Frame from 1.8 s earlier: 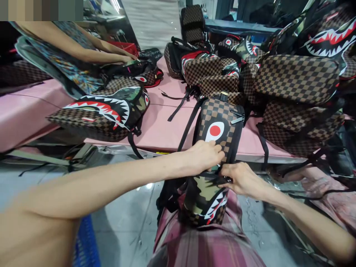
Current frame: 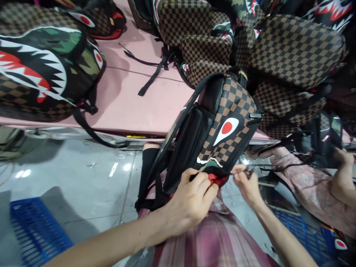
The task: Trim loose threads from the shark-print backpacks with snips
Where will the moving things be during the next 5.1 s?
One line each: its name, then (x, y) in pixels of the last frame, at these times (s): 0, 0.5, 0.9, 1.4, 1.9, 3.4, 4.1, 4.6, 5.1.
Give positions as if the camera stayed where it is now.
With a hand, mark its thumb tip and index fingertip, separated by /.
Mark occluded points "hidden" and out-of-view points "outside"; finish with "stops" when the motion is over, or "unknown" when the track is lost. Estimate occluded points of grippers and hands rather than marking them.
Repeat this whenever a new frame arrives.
checkered shark-print backpack: (211, 137) (210, 142) (209, 137) (157, 138) (191, 154) (189, 151) (182, 147) (198, 138) (207, 137)
small black thread snips: (249, 174) (237, 170) (236, 167) (229, 164) (221, 160) (213, 160) (205, 209) (231, 199) (238, 175)
left hand: (211, 191)/(217, 189) (220, 201)/(231, 189) (219, 190)/(226, 185) (114, 148)/(129, 148) (128, 123)/(123, 119) (196, 135)/(203, 127) (195, 188)/(189, 182) (214, 184)/(210, 180) (200, 154)/(198, 168)
right hand: (238, 169)/(232, 168) (226, 174)/(228, 174) (224, 171)/(221, 166) (199, 136)/(195, 136) (209, 161)/(208, 141) (205, 163)/(203, 163) (206, 192)/(202, 194) (231, 185)/(223, 185) (237, 172)/(230, 171)

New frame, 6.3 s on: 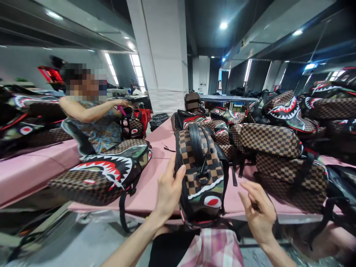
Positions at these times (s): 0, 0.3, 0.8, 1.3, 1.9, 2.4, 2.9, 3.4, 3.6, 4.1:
checkered shark-print backpack: (201, 177) (201, 170) (196, 172) (201, 186) (212, 181) (212, 182) (208, 195) (208, 191) (207, 187) (206, 187)
small black thread snips: (255, 204) (231, 203) (223, 164) (234, 149) (246, 160) (247, 180) (245, 145) (234, 140) (231, 141) (230, 146)
left hand: (187, 167)/(181, 151) (182, 165)/(180, 151) (181, 164)/(180, 149) (214, 141)/(214, 143) (219, 154)/(221, 147) (220, 164)/(222, 156) (223, 180)/(226, 158) (233, 175)/(222, 166) (228, 175)/(223, 166) (198, 129)/(200, 139)
right hand: (236, 196)/(235, 186) (218, 184)/(209, 180) (222, 162)/(219, 161) (229, 146)/(226, 147) (244, 159)/(241, 162) (249, 174)/(245, 177) (236, 144)/(233, 152) (225, 141)/(219, 137) (220, 153)/(212, 148) (224, 146)/(223, 152)

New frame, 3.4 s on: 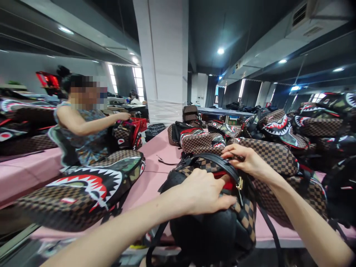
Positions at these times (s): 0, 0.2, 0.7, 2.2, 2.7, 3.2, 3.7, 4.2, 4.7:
checkered shark-print backpack: (210, 215) (210, 211) (208, 210) (215, 231) (209, 231) (213, 226) (212, 228) (217, 226) (222, 224)
small black thread snips: (236, 158) (234, 160) (232, 164) (241, 163) (204, 165) (219, 158) (215, 154) (210, 149) (234, 164)
left hand: (237, 197)/(224, 185) (232, 196)/(225, 185) (200, 146)/(201, 155) (209, 170)/(207, 174) unknown
right hand: (228, 159)/(221, 155) (224, 173)/(215, 167) (226, 163)/(225, 169) (230, 170)/(229, 163) (195, 175)/(201, 177) (215, 163)/(210, 162) (207, 167)/(204, 171) (212, 157)/(209, 153) (226, 171)/(231, 177)

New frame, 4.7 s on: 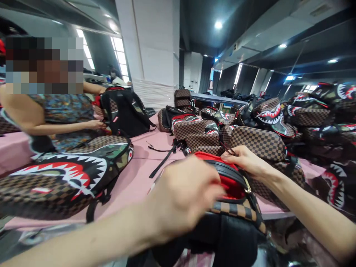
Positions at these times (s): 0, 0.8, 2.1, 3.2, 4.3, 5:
checkered shark-print backpack: (214, 211) (202, 197) (209, 219) (184, 227) (181, 233) (182, 230)
small black thread snips: (229, 151) (258, 179) (282, 187) (214, 214) (220, 224) (207, 225)
left hand: (216, 176)/(214, 180) (224, 145)/(211, 152) (188, 168)/(198, 167) (169, 210)/(183, 214) (182, 237)/(180, 230) (203, 231)/(200, 233)
right hand: (220, 159)/(225, 165) (245, 170)/(244, 177) (251, 181)/(243, 178) (208, 218)/(212, 229) (209, 229)/(213, 237) (214, 227)/(212, 224)

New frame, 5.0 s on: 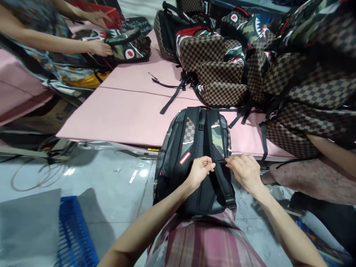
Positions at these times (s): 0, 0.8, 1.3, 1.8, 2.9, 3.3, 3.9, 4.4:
checkered shark-print backpack: (196, 162) (202, 136) (205, 139) (208, 146) (198, 153) (198, 147) (205, 145) (206, 146)
small black thread snips: (221, 162) (236, 126) (246, 131) (248, 136) (248, 143) (244, 142) (251, 138) (246, 133)
left hand: (216, 165)/(213, 166) (216, 94)/(217, 91) (232, 101)/(221, 103) (232, 99)/(225, 103) (166, 102)/(167, 105) (170, 103)/(169, 106) (239, 129)/(234, 129) (237, 131)/(233, 130)
right hand: (228, 164)/(226, 162) (231, 125)/(230, 122) (243, 131)/(235, 136) (243, 134)/(233, 136) (238, 144)/(232, 143) (236, 142)/(230, 143) (240, 135)/(238, 137) (237, 133)/(240, 140)

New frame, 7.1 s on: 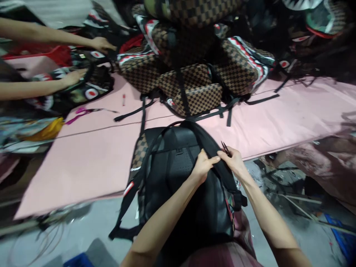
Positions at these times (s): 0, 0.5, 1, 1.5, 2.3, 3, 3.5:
checkered shark-print backpack: (186, 185) (183, 197) (181, 201) (178, 201) (182, 199) (188, 198) (188, 196)
small black thread snips: (226, 150) (242, 190) (249, 170) (187, 170) (198, 166) (207, 174) (205, 148)
left hand: (224, 158)/(216, 149) (145, 203)/(133, 190) (105, 190)/(118, 188) (166, 160)/(173, 154) (184, 145)/(180, 151) (196, 160)/(193, 152) (189, 157)/(190, 159)
right hand: (220, 152)/(223, 156) (230, 195)/(232, 189) (235, 172)/(238, 165) (189, 173)/(181, 171) (198, 161)/(200, 164) (204, 171)/(207, 174) (201, 157)/(197, 145)

